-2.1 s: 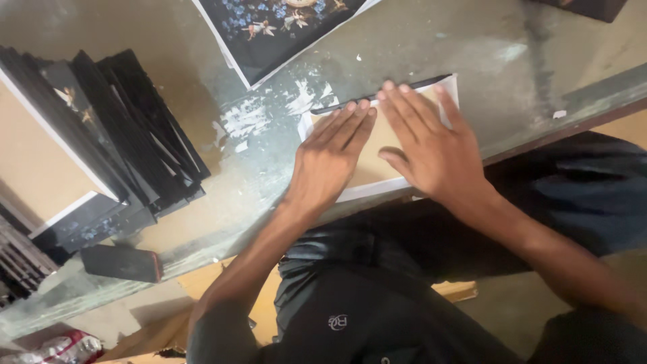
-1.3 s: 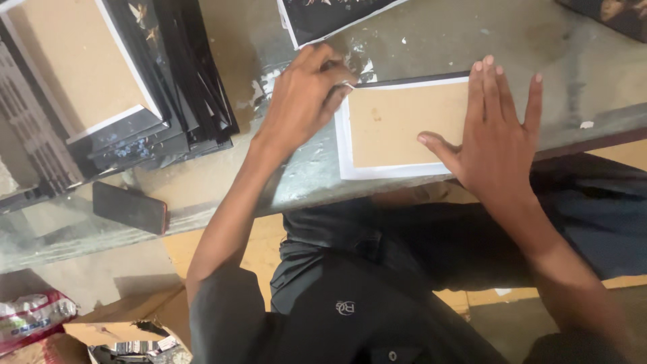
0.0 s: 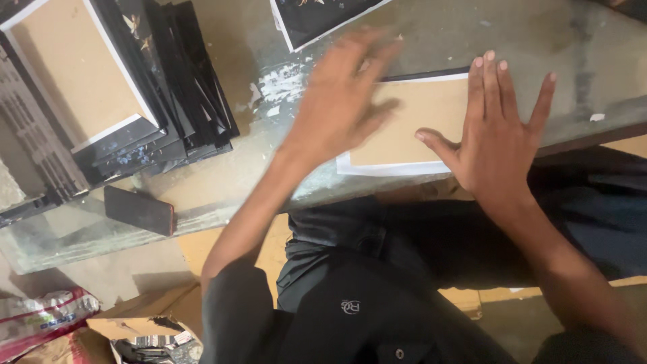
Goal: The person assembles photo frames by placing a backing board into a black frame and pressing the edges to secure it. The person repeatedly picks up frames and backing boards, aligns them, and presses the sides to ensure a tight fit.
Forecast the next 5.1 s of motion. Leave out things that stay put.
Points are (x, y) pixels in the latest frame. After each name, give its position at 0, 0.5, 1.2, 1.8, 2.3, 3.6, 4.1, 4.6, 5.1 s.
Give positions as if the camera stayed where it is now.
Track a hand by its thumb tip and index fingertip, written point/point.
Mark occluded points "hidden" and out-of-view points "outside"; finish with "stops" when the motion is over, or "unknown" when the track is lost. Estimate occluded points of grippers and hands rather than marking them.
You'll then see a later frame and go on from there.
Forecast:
board wrapped in black clock print: (417, 122) (409, 124) (429, 90) (398, 148) (407, 109) (440, 104) (436, 110) (417, 112) (419, 114)
left hand: (392, 109)/(391, 47) (368, 136)/(337, 83) (372, 114)/(362, 126) (359, 145)/(406, 108) (354, 98)/(389, 59) (416, 99)/(386, 110) (412, 29)/(433, 38) (401, 33)/(411, 49) (408, 45)/(420, 41)
right hand: (418, 134)/(485, 64) (421, 134)/(492, 69) (442, 141)/(538, 78) (434, 137)/(439, 113) (446, 77)/(438, 66) (448, 128)/(599, 57) (533, 53)/(496, 55) (491, 56)/(489, 50) (482, 67)/(496, 43)

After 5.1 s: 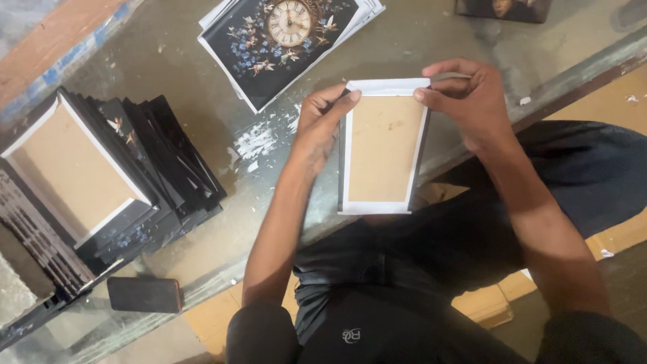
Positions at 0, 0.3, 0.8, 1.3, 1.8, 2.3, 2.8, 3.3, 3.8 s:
board wrapped in black clock print: (383, 147) (384, 155) (379, 155) (377, 150) (359, 152) (361, 152) (390, 141) (386, 134) (378, 150)
left hand: (355, 98)/(365, 92) (345, 114)/(354, 97) (363, 136)/(367, 103) unknown
right hand: (420, 98)/(424, 78) (421, 117)/(423, 88) (396, 144)/(402, 89) (386, 147)/(381, 110) (372, 141)/(446, 69) (375, 181)/(403, 93) (421, 106)/(414, 94) (433, 83)/(415, 87) (406, 110)/(401, 90)

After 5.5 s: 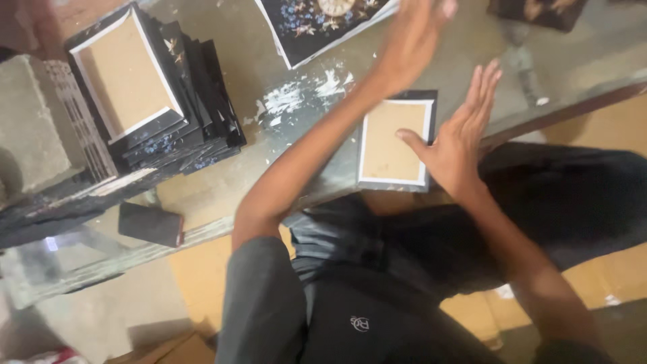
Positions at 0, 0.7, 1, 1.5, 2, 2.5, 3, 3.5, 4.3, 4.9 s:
board wrapped in black clock print: (396, 141) (394, 129) (394, 124) (394, 116) (394, 113) (391, 116) (375, 33) (119, 77) (110, 71) (110, 71)
board wrapped in black clock print: (323, 16) (323, 16) (323, 16) (323, 16) (323, 16) (323, 16) (323, 16) (323, 16) outside outside
right hand: (395, 131)/(485, 69) (397, 130)/(481, 74) (395, 130)/(470, 72) (398, 132)/(482, 76) (406, 140)/(498, 87) (391, 147)/(476, 79) (423, 127)/(510, 79) (404, 112)/(482, 48) (418, 84)/(487, 12) (446, 71)/outside

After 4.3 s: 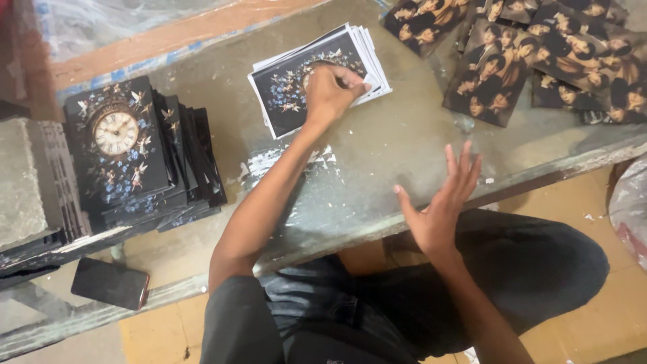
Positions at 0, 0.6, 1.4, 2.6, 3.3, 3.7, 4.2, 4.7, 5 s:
board wrapped in black clock print: (311, 85) (371, 132) (382, 225) (375, 197) (377, 191) (372, 195) (372, 194) (374, 231) (398, 203)
left hand: (366, 85)/(358, 84) (319, 104)/(328, 105) (348, 214)/(375, 189) (317, 203)/(325, 176) (355, 189)/(345, 160) (348, 188)/(339, 167) (376, 160)/(351, 168) (347, 202)/(378, 154) (350, 191)/(381, 167)
right hand: (396, 189)/(449, 148) (420, 187)/(462, 138) (401, 208)/(400, 190) (392, 204)/(434, 154) (383, 191)/(393, 164) (385, 187)/(401, 162) (379, 214)/(444, 153) (404, 226)/(400, 213) (429, 186)/(429, 168)

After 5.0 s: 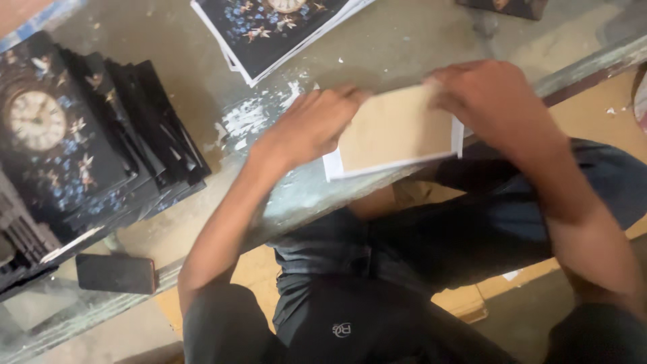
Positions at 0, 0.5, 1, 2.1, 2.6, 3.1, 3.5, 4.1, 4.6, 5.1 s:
board wrapped in black clock print: (394, 131) (380, 133) (389, 118) (403, 138) (387, 143) (378, 139) (378, 134) (377, 139) (373, 141) (380, 129)
left hand: (336, 130)/(368, 93) (329, 135)/(340, 106) (354, 135)/(338, 87) (375, 95)/(385, 88) (357, 77)/(369, 94) (349, 91)/(358, 71) (360, 116)/(367, 83) (384, 45)/(419, 5) (434, 43)/(466, 11) (392, 53)/(367, 47)
right hand: (429, 108)/(427, 85) (387, 141)/(401, 91) (412, 129)/(447, 70) (435, 113)/(444, 77) (432, 91)/(421, 96) (408, 95)/(408, 73) (386, 126)/(384, 69) (380, 121)/(399, 82) (375, 126)/(456, 56) (380, 149)/(428, 55)

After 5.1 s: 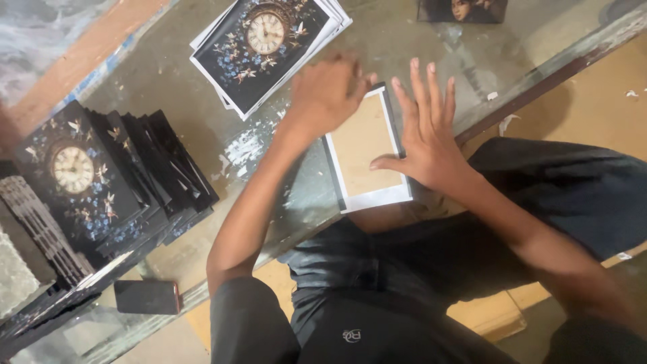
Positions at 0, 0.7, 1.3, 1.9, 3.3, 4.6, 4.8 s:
board wrapped in black clock print: (366, 150) (430, 56) (382, 139) (382, 150) (364, 163) (379, 161) (378, 162)
left hand: (369, 81)/(349, 78) (355, 106)/(367, 105) (333, 93)/(360, 97) (348, 112)/(351, 106) (373, 93)/(395, 62) (402, 87)/(403, 61) (382, 69)/(378, 49)
right hand: (368, 168)/(399, 80) (447, 90)/(459, 63) (428, 87)/(413, 99) (415, 99)/(405, 101) (371, 165)/(366, 140) (374, 177)/(415, 99) (375, 179)/(425, 105)

